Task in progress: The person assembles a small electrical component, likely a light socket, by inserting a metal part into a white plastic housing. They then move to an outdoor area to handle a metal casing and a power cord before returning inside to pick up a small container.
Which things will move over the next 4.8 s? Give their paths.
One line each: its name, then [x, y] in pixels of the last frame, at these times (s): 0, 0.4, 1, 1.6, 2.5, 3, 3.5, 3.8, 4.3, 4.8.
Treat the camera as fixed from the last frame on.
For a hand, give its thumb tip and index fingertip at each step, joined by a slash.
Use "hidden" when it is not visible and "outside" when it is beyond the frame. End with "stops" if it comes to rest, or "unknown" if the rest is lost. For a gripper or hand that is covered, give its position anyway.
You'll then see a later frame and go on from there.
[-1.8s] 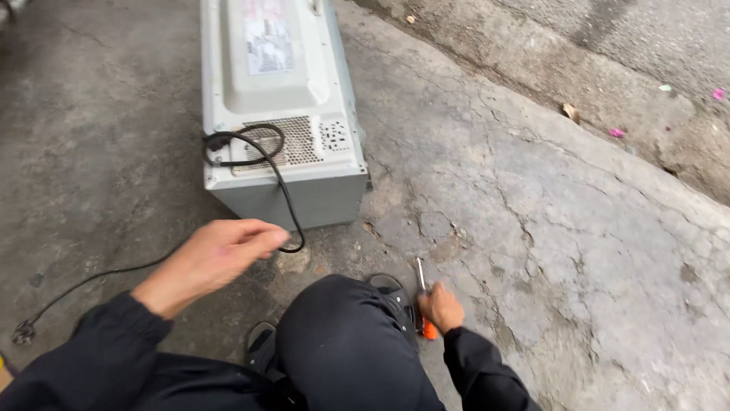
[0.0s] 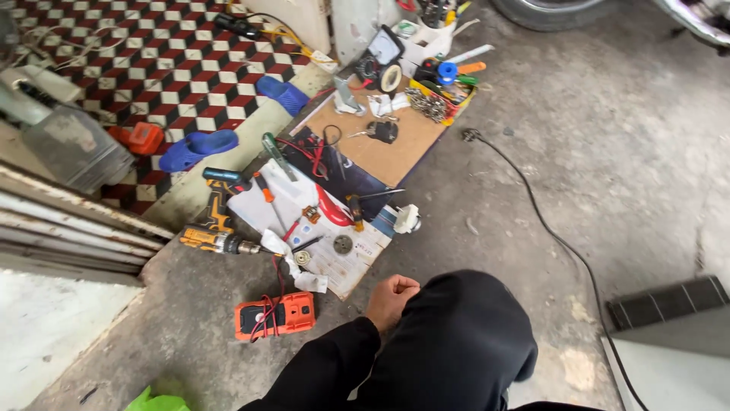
left hand: [421, 289]/[417, 285] [390, 247]/[397, 248] [416, 188]/[416, 203] [504, 125]/[536, 162] unknown

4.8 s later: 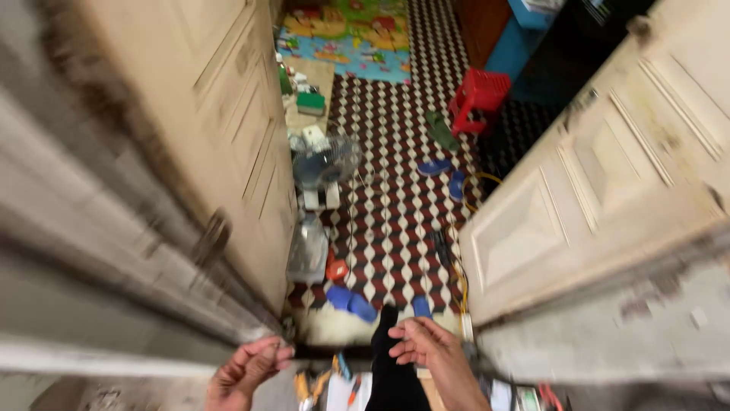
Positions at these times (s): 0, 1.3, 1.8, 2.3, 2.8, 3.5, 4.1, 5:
left hand: [273, 351]/[279, 340] [381, 83]/[381, 91] [386, 53]/[387, 57] [384, 23]/[387, 29] [354, 5]/[354, 10] outside outside [325, 25]/[320, 24]
right hand: [407, 323]/[394, 328] [422, 73]/[420, 82] [439, 50]/[437, 59] [418, 15]/[416, 20] outside outside outside outside

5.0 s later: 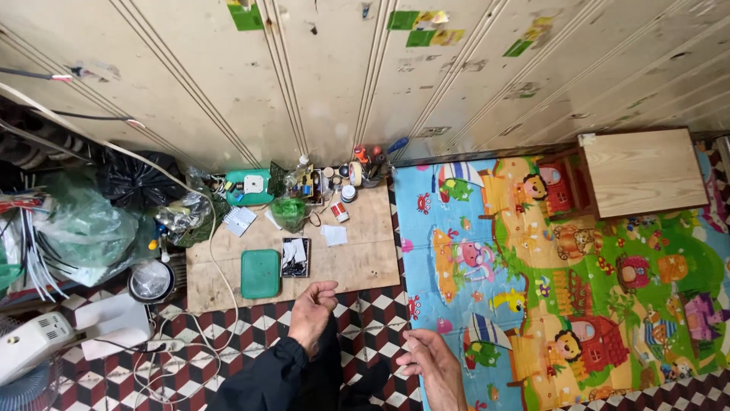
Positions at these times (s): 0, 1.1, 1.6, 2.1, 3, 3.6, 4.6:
small red-labelled bottle with white cap: [340, 211] [340, 211] [342, 207] [364, 229] [368, 291] [360, 299] [359, 303]
left hand: [329, 300]/[336, 285] [333, 242]/[335, 239] [347, 221]/[339, 199] [363, 223]/[362, 226] [380, 312]/[375, 261] [370, 315]/[363, 278] [369, 318]/[361, 282]
right hand: [411, 337]/[405, 333] [390, 332]/[382, 328] unknown

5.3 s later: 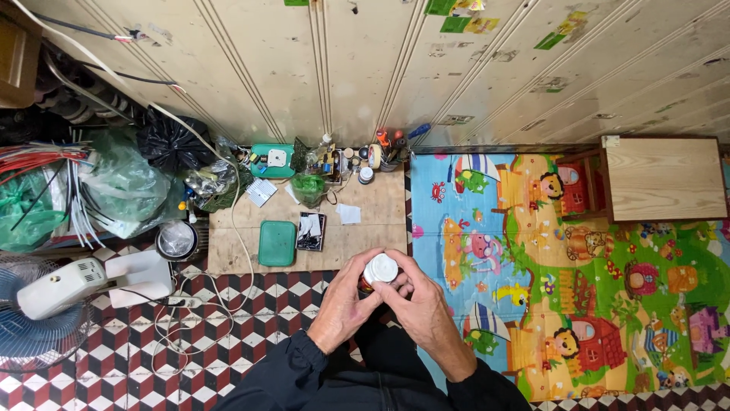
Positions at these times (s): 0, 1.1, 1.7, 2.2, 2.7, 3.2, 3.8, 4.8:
small red-labelled bottle with white cap: [379, 272] [337, 259] [371, 276] [388, 277] [365, 249] [357, 190] stops
long screwdriver with orange and clear handle: [383, 138] [383, 138] [383, 138] [383, 138] [383, 138] [383, 138] [383, 138] [363, 129]
left hand: [386, 286]/[381, 252] [358, 263]/[336, 250] [388, 281]/[367, 264] [398, 288]/[388, 256] [380, 255]/[358, 241] [359, 198]/[354, 184] [377, 142]/[366, 135] [359, 121]/[353, 122]
right hand: [378, 286]/[384, 254] [390, 282]/[388, 271] [380, 302]/[385, 262] [389, 295]/[392, 262] [394, 277]/[402, 249] [397, 260]/[402, 253] [393, 275]/[399, 269] [398, 282]/[403, 275]

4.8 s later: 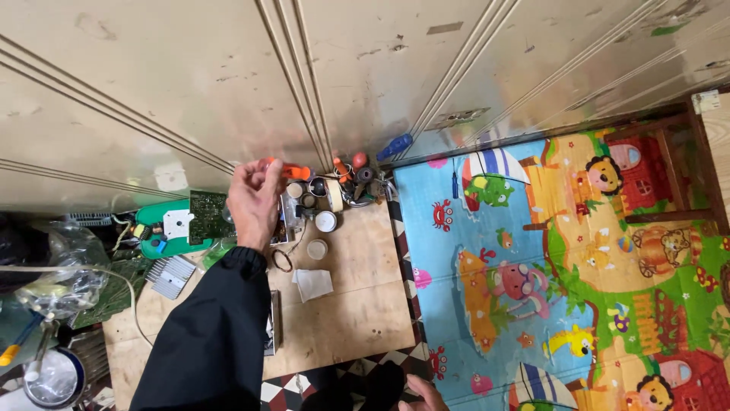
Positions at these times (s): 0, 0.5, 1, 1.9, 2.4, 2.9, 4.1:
long screwdriver with orange and clear handle: [291, 172] [245, 186] [272, 340] [226, 400] outside outside hidden
left hand: [276, 161]/[268, 164] [212, 188]/[207, 189] [176, 370]/[195, 362] outside outside outside unknown
right hand: [404, 401]/[410, 375] [401, 402]/[407, 375] [406, 329]/[386, 299] [413, 325]/[388, 290] outside outside unknown

